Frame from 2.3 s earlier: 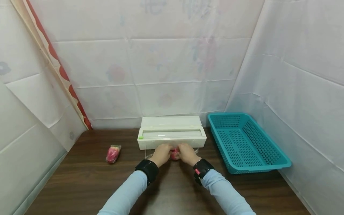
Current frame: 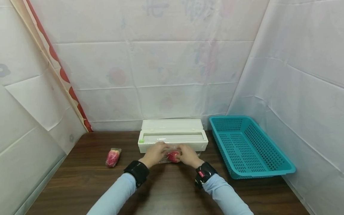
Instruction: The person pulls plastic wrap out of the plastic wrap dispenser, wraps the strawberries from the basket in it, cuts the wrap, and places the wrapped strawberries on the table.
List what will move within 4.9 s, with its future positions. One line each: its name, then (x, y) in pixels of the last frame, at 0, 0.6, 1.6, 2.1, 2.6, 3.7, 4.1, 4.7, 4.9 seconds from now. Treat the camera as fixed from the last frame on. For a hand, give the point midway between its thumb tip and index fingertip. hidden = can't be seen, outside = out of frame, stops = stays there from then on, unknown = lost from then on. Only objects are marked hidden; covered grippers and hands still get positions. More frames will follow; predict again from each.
clear plastic wrap sheet: (170, 155) (165, 157) (186, 156) (186, 156) (186, 156) (162, 159) stops
left hand: (164, 149) (145, 143) (144, 144) (141, 144) (142, 144) (142, 144) (149, 145) stops
right hand: (171, 153) (162, 149) (139, 145) (139, 146) (141, 146) (151, 144) stops

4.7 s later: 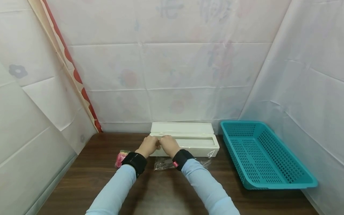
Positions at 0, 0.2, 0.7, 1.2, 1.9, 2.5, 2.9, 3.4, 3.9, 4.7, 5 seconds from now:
clear plastic wrap sheet: (168, 162) (168, 163) (174, 161) (175, 161) (179, 160) stops
right hand: (158, 144) (159, 144) (174, 144) (178, 146) (195, 145) (196, 145) (201, 145) (206, 145) stops

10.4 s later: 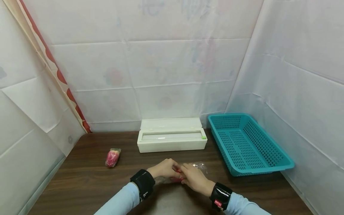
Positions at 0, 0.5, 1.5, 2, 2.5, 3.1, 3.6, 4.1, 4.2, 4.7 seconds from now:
red and yellow strawberry: (177, 175) (179, 172) (178, 172) (179, 174) (183, 158) (177, 163) (175, 168) (176, 167) (178, 167) (177, 172)
clear plastic wrap sheet: (177, 175) (179, 172) (176, 173) (178, 174) (175, 157) (168, 163) (167, 168) (168, 167) (169, 166) (175, 171)
right hand: (176, 178) (174, 174) (176, 174) (175, 176) (178, 162) (173, 166) (171, 170) (172, 170) (173, 169) (171, 174)

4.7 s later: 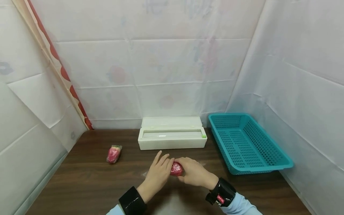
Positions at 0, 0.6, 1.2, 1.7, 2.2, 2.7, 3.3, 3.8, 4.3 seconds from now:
red and yellow strawberry: (177, 169) (176, 170) (173, 166) (173, 164) (176, 165) (173, 172) (171, 175) (171, 176) (173, 184)
clear plastic wrap sheet: (175, 168) (173, 170) (172, 166) (172, 162) (176, 164) (173, 171) (172, 174) (176, 169) (178, 173)
left hand: (166, 166) (157, 170) (164, 165) (169, 167) (161, 162) (165, 163) (171, 172) (169, 172) (176, 181)
right hand: (171, 171) (170, 172) (165, 168) (168, 165) (171, 166) (167, 172) (167, 173) (178, 156) (177, 155)

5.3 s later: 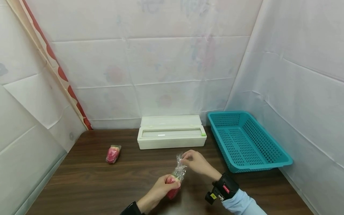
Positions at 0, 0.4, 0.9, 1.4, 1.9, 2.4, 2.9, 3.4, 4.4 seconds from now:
red and yellow strawberry: (173, 187) (172, 187) (171, 186) (171, 188) (172, 189) (173, 188) (171, 180) (171, 179) (168, 168)
clear plastic wrap sheet: (177, 176) (177, 175) (176, 174) (176, 176) (177, 178) (177, 178) (174, 174) (172, 174) (169, 166)
left hand: (175, 184) (174, 184) (174, 182) (173, 185) (174, 187) (176, 184) (173, 175) (173, 174) (169, 165)
right hand: (178, 162) (180, 153) (177, 161) (178, 161) (182, 157) (173, 158) (172, 159) (167, 165) (162, 168)

